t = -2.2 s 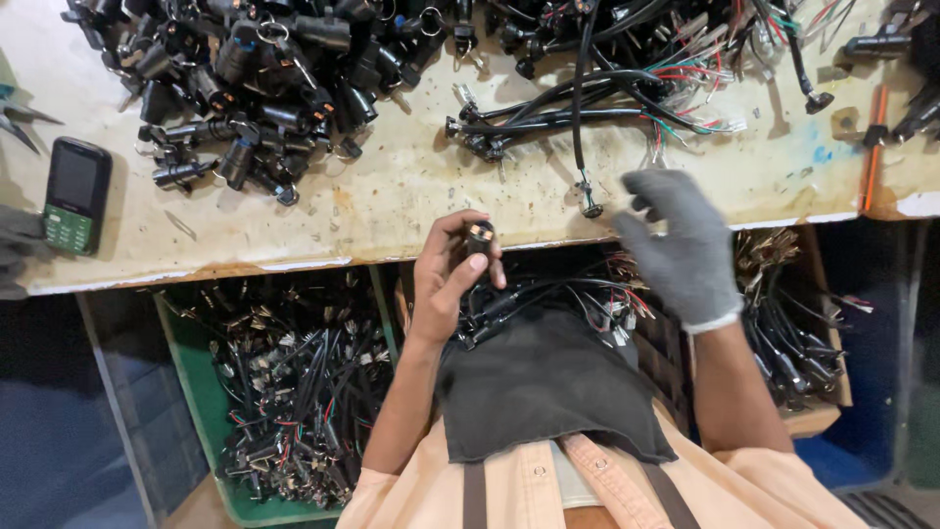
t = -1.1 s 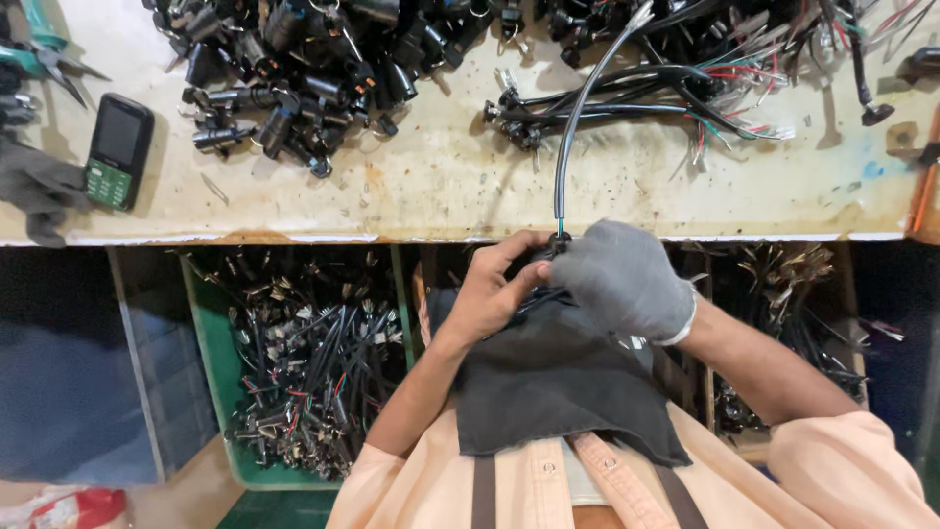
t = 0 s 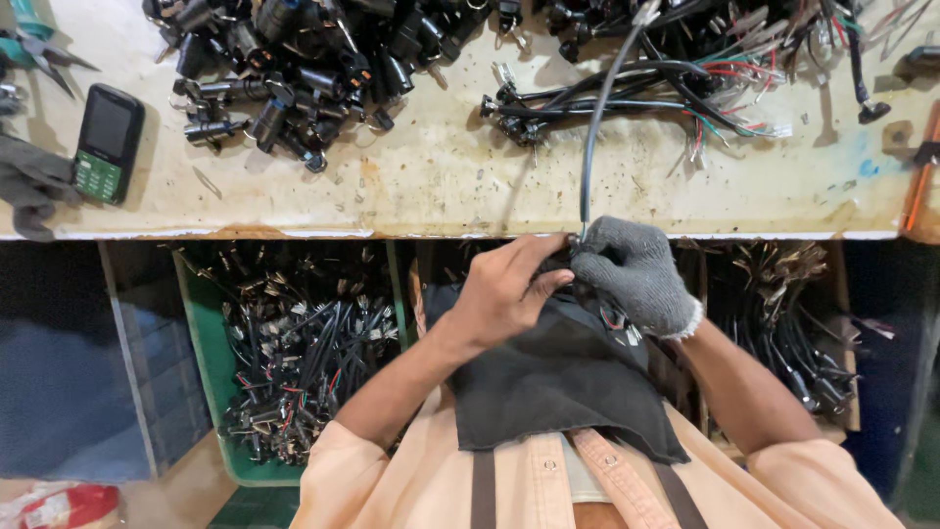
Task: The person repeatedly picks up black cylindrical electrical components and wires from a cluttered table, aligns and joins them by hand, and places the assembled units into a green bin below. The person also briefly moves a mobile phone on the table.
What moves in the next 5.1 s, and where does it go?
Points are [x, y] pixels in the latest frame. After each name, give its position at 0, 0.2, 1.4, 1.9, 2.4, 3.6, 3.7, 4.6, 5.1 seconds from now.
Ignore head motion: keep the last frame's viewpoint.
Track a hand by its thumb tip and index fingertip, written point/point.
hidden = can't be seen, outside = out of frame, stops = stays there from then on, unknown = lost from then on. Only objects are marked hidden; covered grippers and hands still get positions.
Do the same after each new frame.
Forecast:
green and black mobile phone: [107, 144] [107, 144] [73, 154] [103, 128] [84, 130] [108, 131] [118, 139] stops
black cylindrical key switch: [558, 257] [558, 307] [477, 307] [477, 307] [477, 307] [477, 307] [477, 307] hidden hidden
black wire harness with round cap: [595, 125] [608, 190] [559, 304] stops
black cylindrical key switch: [214, 129] [214, 129] [214, 129] [214, 129] [214, 129] [214, 129] [214, 129] [515, 234] [525, 253]
black wire harness with round cap: hidden hidden hidden hidden [622, 101] [622, 101] [622, 101] [570, 164] [748, 223]
left hand: [566, 282]/[562, 242] [552, 320]/[569, 297] [99, 150]/[45, 146] [141, 136]/[106, 102] [129, 150]/[94, 102] [165, 133]/[120, 109] [224, 145]/[188, 111] [531, 249]/[527, 212] [542, 261]/[545, 227]
right hand: [579, 264]/[584, 266] [658, 217]/[659, 206] [526, 136]/[518, 106] [531, 122]/[527, 96] [525, 108]/[529, 93] [547, 104]/[542, 85] [543, 106]/[543, 85] [580, 235]/[570, 221] [600, 277]/[568, 238]

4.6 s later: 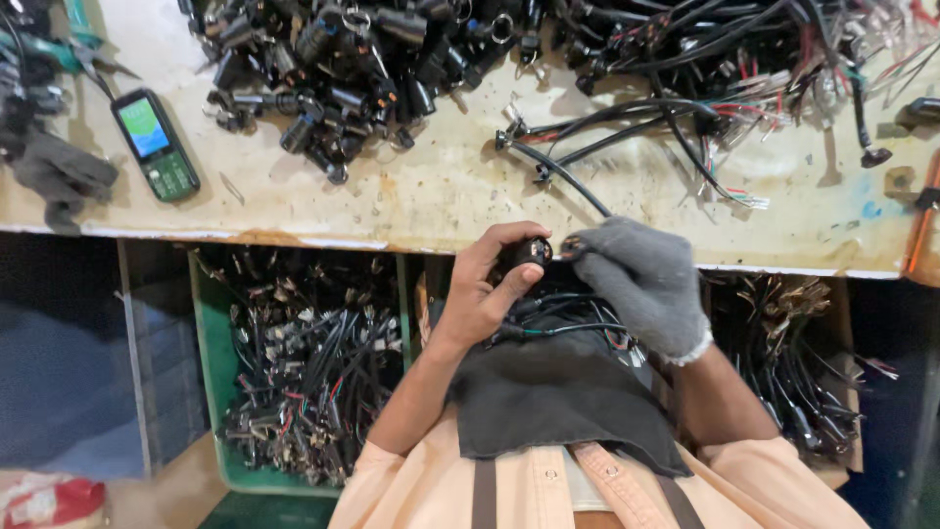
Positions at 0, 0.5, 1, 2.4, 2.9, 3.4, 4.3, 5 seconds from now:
black cylindrical key switch: [527, 254] [536, 273] [542, 279] [500, 338] [500, 338] hidden hidden hidden
black wire harness with round cap: [585, 191] [754, 256] [706, 241] [578, 340] [578, 340] hidden hidden hidden
black cylindrical key switch: hidden hidden hidden hidden [453, 172] [537, 270] [511, 356] [511, 356]
black wire harness with round cap: hidden [606, 169] [606, 169] [762, 258] [643, 257] [659, 285] [585, 345] [585, 345]
black wire harness with round cap: [617, 137] [617, 137] [617, 137] [617, 137] [617, 137] [617, 137] [613, 157] [649, 227]
left hand: [542, 269]/[540, 233] [553, 281]/[557, 249] [562, 286]/[559, 259] [447, 86]/[405, 86] [491, 174]/[458, 154] [553, 290]/[557, 247] [476, 129]/[515, 93] [506, 241]/[509, 207]
right hand: [591, 259]/[581, 245] [608, 301]/[578, 261] [564, 306]/[571, 280] [716, 200]/[717, 190] [611, 235]/[619, 217] [571, 288]/[582, 284] [556, 185]/[548, 189] [606, 201]/[597, 180]

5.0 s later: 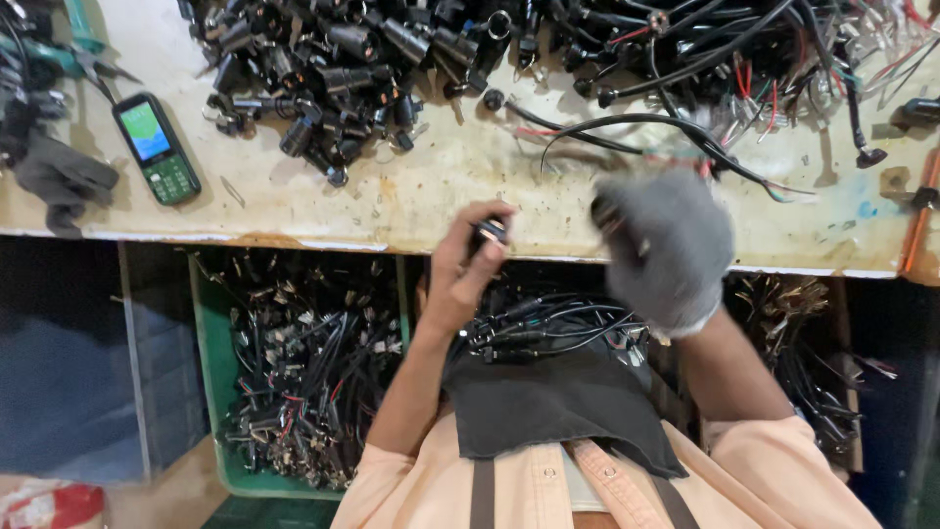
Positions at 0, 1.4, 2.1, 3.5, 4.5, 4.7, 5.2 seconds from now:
black cylindrical key switch: [486, 237] [547, 278] [514, 336] [508, 351] hidden hidden hidden
black wire harness with round cap: [646, 228] [654, 260] [585, 336] [585, 336] hidden hidden hidden
black cylindrical key switch: hidden hidden hidden hidden [528, 264] [536, 266] [551, 284]
black wire harness with round cap: [654, 119] [654, 119] [680, 154] [685, 237] [595, 342] [593, 319] [611, 314]
left hand: [504, 242]/[507, 209] [554, 294]/[549, 255] [499, 377]/[522, 366] [358, 127]/[368, 117] [547, 287]/[546, 238] [554, 283]/[550, 234] [561, 298]/[558, 258]
right hand: [603, 202]/[595, 181] [576, 292]/[572, 274] [670, 148]/[667, 152] [672, 215]/[687, 190] [592, 271]/[592, 260] [561, 273]/[571, 262] [566, 269]/[581, 277]

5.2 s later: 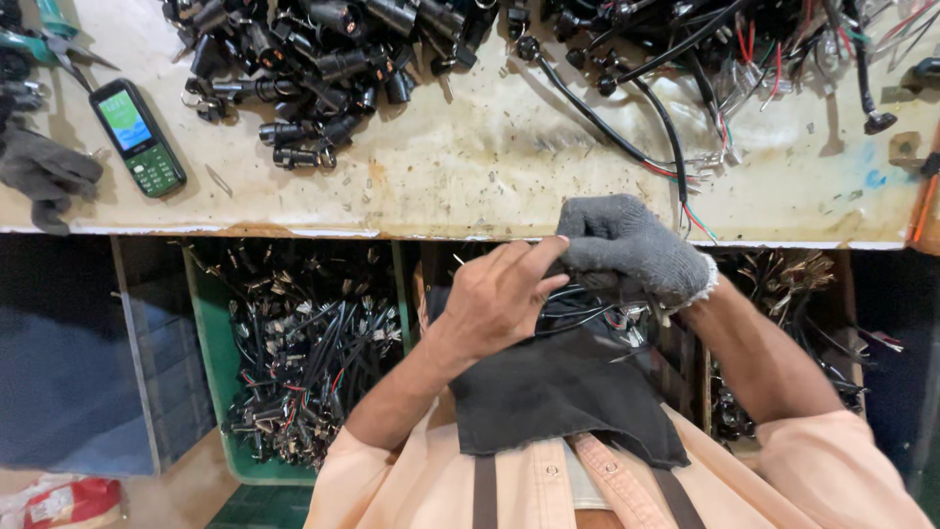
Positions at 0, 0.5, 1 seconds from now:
black cylindrical key switch: [546, 264] [510, 327] [510, 327]
black wire harness with round cap: [609, 294] [581, 313] [581, 313]
black wire harness with round cap: [590, 118] [580, 116] [642, 215]
left hand: [558, 279]/[554, 238] [541, 269]/[530, 253] [442, 28]/outside
right hand: [562, 249]/[578, 257] [513, 70]/[510, 34] [649, 172]/[647, 134]

